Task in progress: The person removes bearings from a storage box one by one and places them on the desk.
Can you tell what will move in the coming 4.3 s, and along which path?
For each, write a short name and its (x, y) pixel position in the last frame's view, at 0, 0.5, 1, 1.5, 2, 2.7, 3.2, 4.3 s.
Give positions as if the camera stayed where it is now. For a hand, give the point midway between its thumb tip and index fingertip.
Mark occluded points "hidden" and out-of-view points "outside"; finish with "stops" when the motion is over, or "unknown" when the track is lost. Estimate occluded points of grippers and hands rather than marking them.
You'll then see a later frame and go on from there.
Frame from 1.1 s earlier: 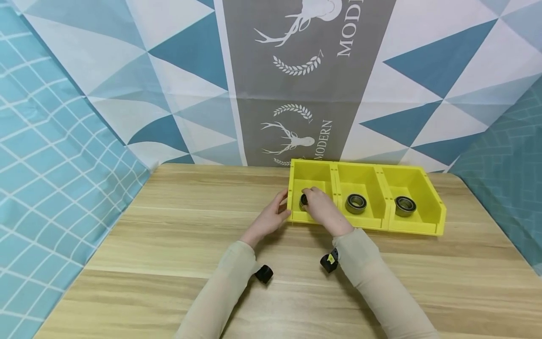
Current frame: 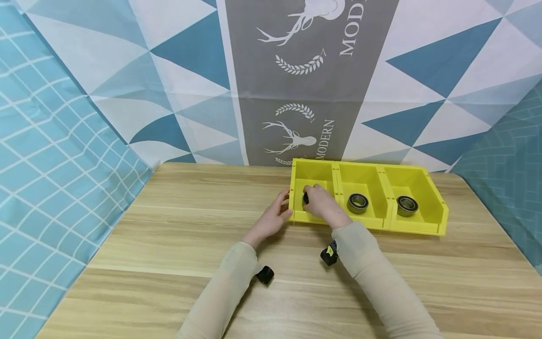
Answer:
black and silver ball bearing: (308, 198) (308, 196) (307, 196) (309, 196) (311, 199) (309, 208) (313, 211) (310, 222)
right hand: (300, 200) (300, 197) (298, 197) (300, 197) (302, 200) (299, 210) (302, 212) (300, 225)

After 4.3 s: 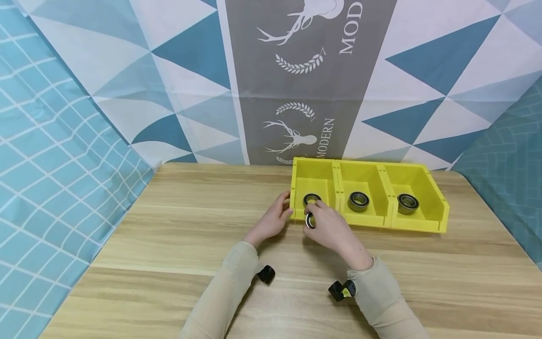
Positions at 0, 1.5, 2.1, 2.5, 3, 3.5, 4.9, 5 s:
black and silver ball bearing: (311, 220) (307, 232) (302, 239) (301, 242) (300, 244) stops
right hand: (301, 223) (300, 236) (296, 244) (294, 248) stops

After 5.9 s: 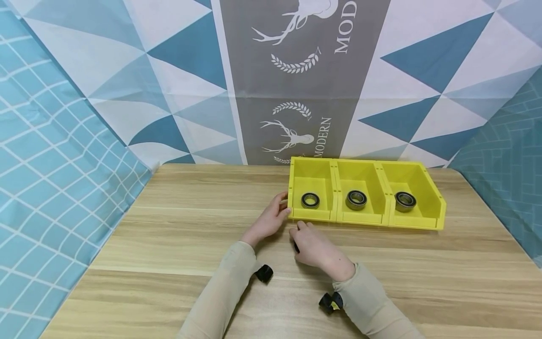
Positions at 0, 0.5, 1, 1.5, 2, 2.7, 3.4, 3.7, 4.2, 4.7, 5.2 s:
right hand: (292, 251) (289, 250) (289, 249) (290, 232) (298, 194) (295, 195) stops

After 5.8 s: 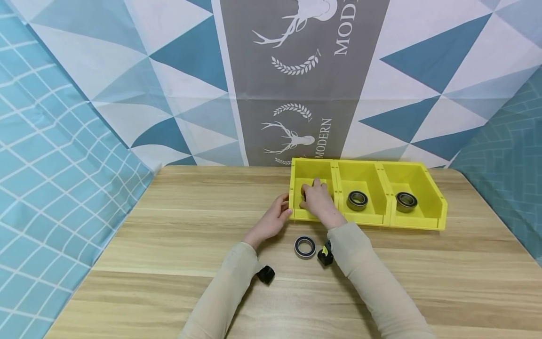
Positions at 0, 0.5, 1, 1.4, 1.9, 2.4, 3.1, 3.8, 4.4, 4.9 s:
black and silver ball bearing: (307, 196) (307, 195) (307, 195) (308, 195) (309, 195) (309, 198) (310, 205) (313, 218) (316, 226) (318, 234)
right hand: (298, 201) (299, 201) (300, 200) (301, 200) (297, 198) (298, 201) (299, 209) (303, 221) (307, 230) (308, 238)

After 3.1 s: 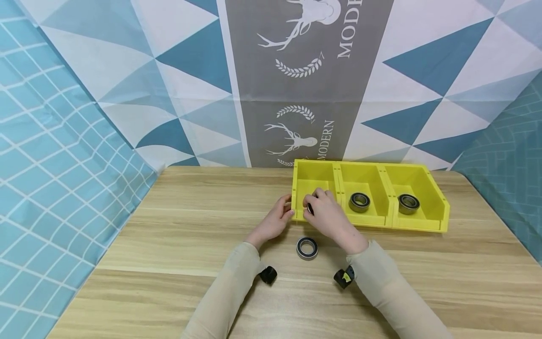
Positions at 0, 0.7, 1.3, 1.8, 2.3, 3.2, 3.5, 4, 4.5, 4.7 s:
black and silver ball bearing: (313, 205) (315, 219) (318, 227) (320, 235) (325, 237) (328, 240) stops
right hand: (302, 210) (305, 222) (309, 230) (310, 239) (314, 242) (319, 246) (320, 248) stops

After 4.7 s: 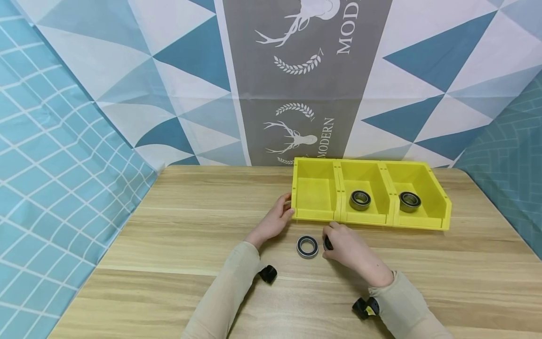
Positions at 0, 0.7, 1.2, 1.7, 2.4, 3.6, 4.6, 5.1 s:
right hand: (321, 250) (320, 250) (320, 251) (320, 251) (319, 252) (343, 218) (350, 195) (349, 198)

